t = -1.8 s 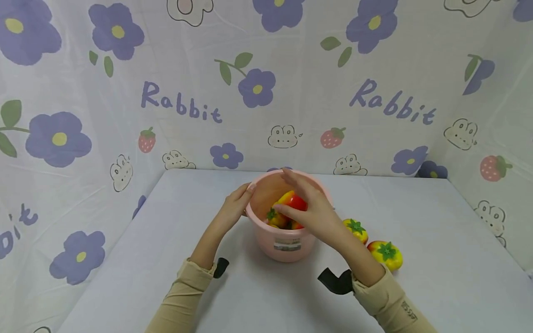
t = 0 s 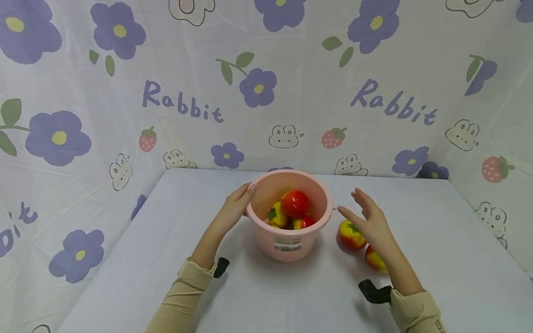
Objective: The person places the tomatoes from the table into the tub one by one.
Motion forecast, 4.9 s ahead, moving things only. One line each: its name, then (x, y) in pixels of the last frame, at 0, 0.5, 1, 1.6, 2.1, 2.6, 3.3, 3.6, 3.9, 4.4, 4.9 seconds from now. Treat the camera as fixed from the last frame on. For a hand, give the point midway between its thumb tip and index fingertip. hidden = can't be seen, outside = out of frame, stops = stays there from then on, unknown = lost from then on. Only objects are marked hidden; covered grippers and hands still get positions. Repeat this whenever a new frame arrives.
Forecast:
red and yellow tomato: (351, 235) (351, 235) (350, 233) (350, 229) (354, 214) (355, 187) (319, 163) (300, 164) (286, 168) (267, 213) (267, 213)
right hand: (345, 194) (348, 207) (341, 213) (343, 207) (349, 192) (352, 167) (319, 147) (300, 147) (285, 151) (272, 157) (282, 165)

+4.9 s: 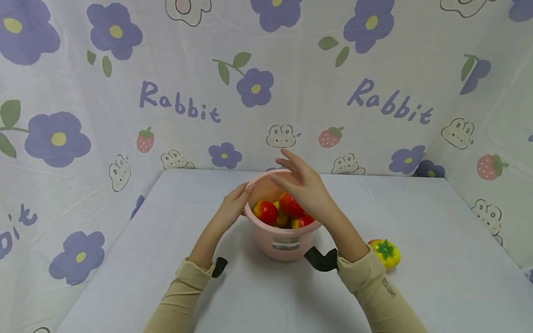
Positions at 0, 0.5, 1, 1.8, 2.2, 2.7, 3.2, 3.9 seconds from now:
red and yellow tomato: (384, 254) (384, 254) (384, 254) (384, 254) (384, 254) (377, 252) (375, 239) (363, 205)

